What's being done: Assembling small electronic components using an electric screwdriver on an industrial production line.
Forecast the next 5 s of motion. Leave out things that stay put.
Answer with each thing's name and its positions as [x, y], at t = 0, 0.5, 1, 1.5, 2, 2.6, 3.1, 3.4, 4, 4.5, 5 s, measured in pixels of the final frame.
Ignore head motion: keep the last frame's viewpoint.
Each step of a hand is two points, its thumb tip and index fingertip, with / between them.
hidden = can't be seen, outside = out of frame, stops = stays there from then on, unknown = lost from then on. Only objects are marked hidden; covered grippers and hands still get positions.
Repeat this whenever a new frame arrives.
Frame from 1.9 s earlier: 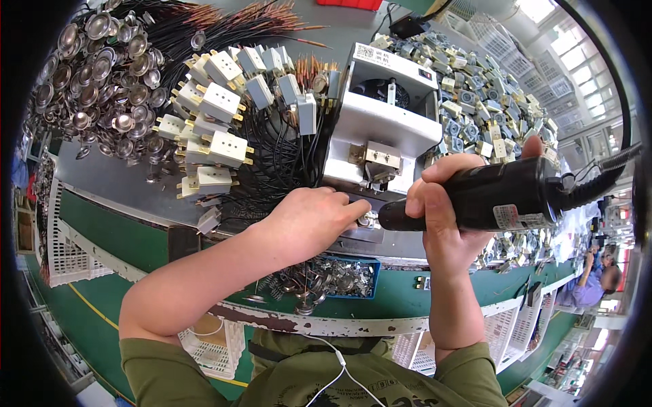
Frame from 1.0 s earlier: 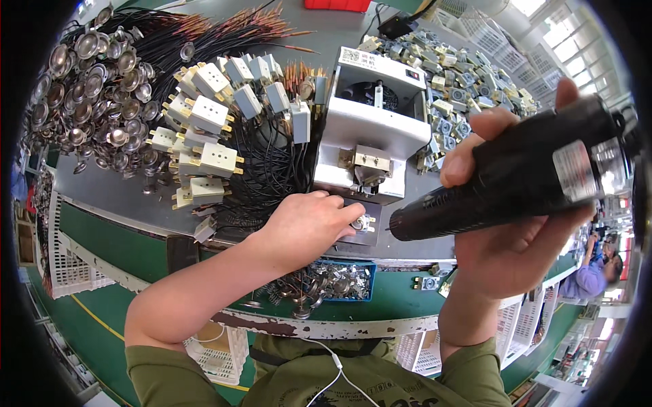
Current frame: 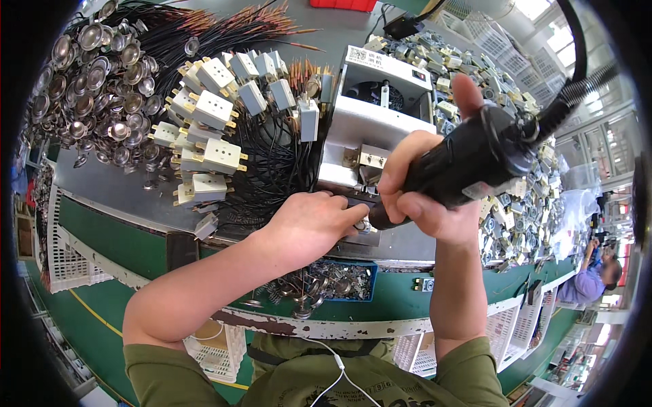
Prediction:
black electric screwdriver: [461, 166] [466, 179] [504, 195] [431, 139] [431, 139] [431, 139] [442, 154] [468, 146] [516, 173] [477, 148] [463, 121]
right hand: [395, 196]/[457, 66] [381, 193]/[483, 86] [506, 231]/[559, 119] [415, 240]/[411, 232] [401, 237]/[409, 234] [471, 42]/[470, 21] [417, 193]/[471, 100] [484, 184]/[517, 77] [603, 194]/[561, 76] [450, 115]/[534, 67] [413, 112]/[485, 16]

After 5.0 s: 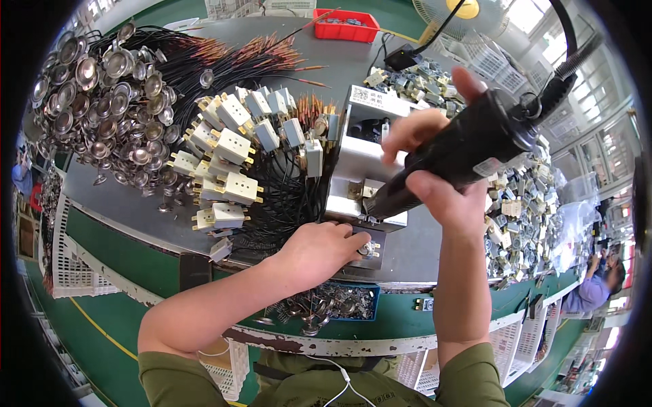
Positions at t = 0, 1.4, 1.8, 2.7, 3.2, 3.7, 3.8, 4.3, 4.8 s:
black electric screwdriver: [456, 153] [466, 228] [463, 223] [509, 249] [477, 196] [466, 183] [459, 166] [442, 138] [462, 214]
left hand: [356, 260]/[360, 240] [356, 258]/[354, 241] [356, 258]/[354, 242] [361, 308]/[356, 308] [370, 312]/[373, 306] [360, 306]/[367, 301] [358, 302]/[368, 297] [340, 253]/[342, 244] [345, 256]/[347, 250]
right hand: [406, 158]/[473, 59] [419, 219]/[514, 167] [413, 218]/[493, 160] [504, 230]/[535, 167] [466, 175]/[547, 150] [416, 166]/[527, 117] [412, 170]/[501, 84] [392, 140]/[477, 74] [401, 203]/[514, 140]

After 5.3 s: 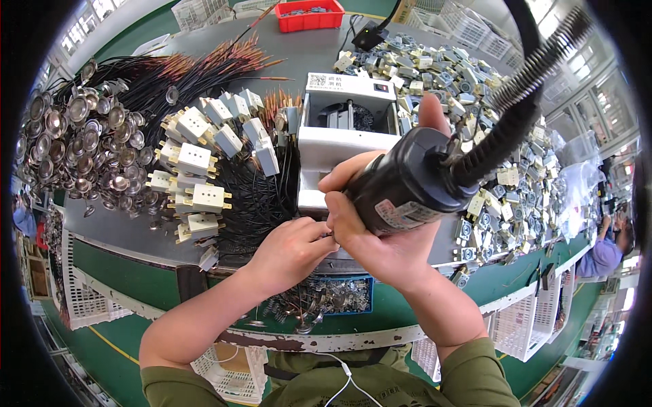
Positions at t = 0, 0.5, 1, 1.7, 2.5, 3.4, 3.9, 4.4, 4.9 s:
black electric screwdriver: [407, 185] [398, 197] [390, 196] [470, 159] [417, 129] stops
thermostat switch with brass tabs: hidden hidden hidden [346, 250] [229, 154] [250, 153] stops
left hand: [330, 252]/[333, 246] [335, 246]/[331, 231] [339, 249]/[332, 234] [337, 260]/[350, 249] [232, 155]/[238, 138] [298, 247]/[301, 237] [302, 249]/[303, 235] [302, 248]/[305, 225] [303, 255]/[311, 228]
right hand: [333, 199]/[429, 103] [325, 206]/[418, 101] [322, 208]/[424, 102] [430, 149]/[497, 88] [386, 240]/[385, 225] [391, 242]/[374, 229] [318, 244]/[318, 232] [322, 242]/[322, 224] [321, 250]/[319, 240]

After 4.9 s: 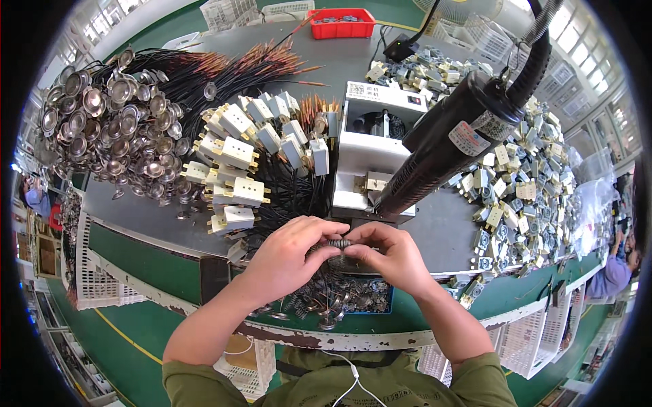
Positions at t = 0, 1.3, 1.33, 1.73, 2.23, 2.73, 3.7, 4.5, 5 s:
left hand: [332, 253]/[342, 227] [334, 250]/[341, 228] [334, 250]/[341, 229] [332, 248]/[334, 233] [331, 248]/[339, 235] [334, 248]/[337, 237] [330, 248]/[335, 239] [337, 252]/[335, 235] [335, 246]/[331, 234]
right hand: [349, 250]/[347, 240] [349, 247]/[347, 238] [349, 246]/[348, 238] [351, 247]/[354, 240] [350, 247]/[350, 240] [360, 238]/[349, 243] [354, 237]/[348, 232] [351, 245]/[348, 233] [344, 247]/[342, 230]

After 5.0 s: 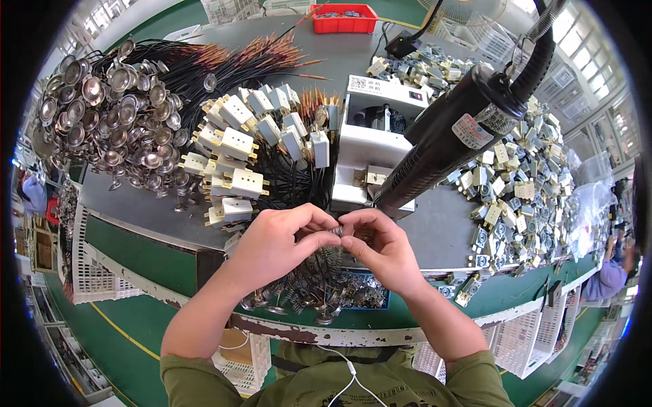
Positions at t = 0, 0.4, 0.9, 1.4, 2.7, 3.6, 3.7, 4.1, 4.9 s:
thermostat switch with brass tabs: hidden hidden [481, 178] [443, 235] [383, 240] [373, 234] stops
small coil spring: [335, 231] [318, 210] hidden hidden hidden hidden hidden hidden hidden
black capillary wire with metal disc: hidden hidden hidden hidden hidden hidden [325, 292] [373, 288] [395, 302]
left hand: [333, 240]/[329, 228] [322, 220]/[326, 203] [330, 234]/[331, 224] [336, 240]/[344, 223] [339, 244]/[342, 237] [322, 230]/[324, 213] [331, 230]/[334, 214] [331, 220]/[336, 208] [364, 243]/[367, 235]
right hand: [342, 242]/[339, 224] [339, 237]/[342, 220] [477, 186]/[487, 165] [446, 238]/[444, 236] [393, 251]/[394, 242] [323, 294]/[345, 283] [312, 295]/[336, 285] [376, 292]/[363, 285] [378, 314]/[379, 289]

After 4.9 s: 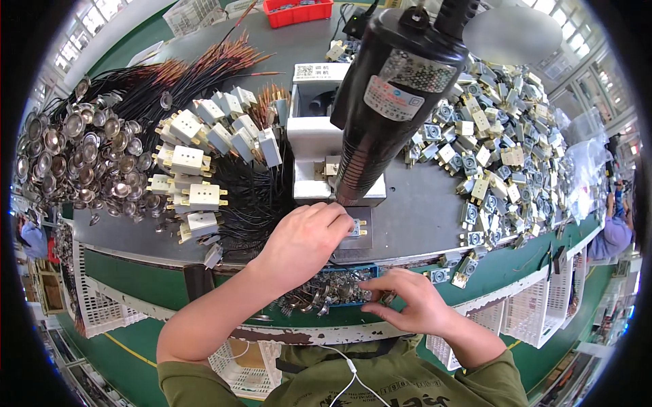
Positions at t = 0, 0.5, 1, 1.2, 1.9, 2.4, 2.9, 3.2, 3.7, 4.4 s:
black electric screwdriver: [389, 102] [389, 102] [389, 102] [389, 102] [389, 102] [389, 102] [389, 102] [389, 102] [389, 102] [473, 131]
black capillary wire with metal disc: [383, 295] [401, 260] [374, 252] [383, 239] [373, 246] [369, 259] [357, 270] [356, 280] [353, 226] [352, 226]
left hand: [342, 237]/[344, 228] [343, 275]/[349, 257] [332, 266]/[329, 254] [334, 265]/[333, 253] [325, 267]/[333, 258] [341, 274]/[333, 259] [339, 276]/[325, 265] [337, 291]/[355, 267] [342, 239]/[347, 218] [341, 238]/[342, 219]
right hand: [367, 309]/[362, 284] [389, 271]/[391, 254] [380, 250]/[357, 233] [382, 248]/[376, 221] [367, 271]/[360, 250] [365, 274]/[362, 246] [362, 278]/[349, 251] [373, 255]/[370, 215] [447, 202]/[506, 126] [420, 113]/[532, 32]

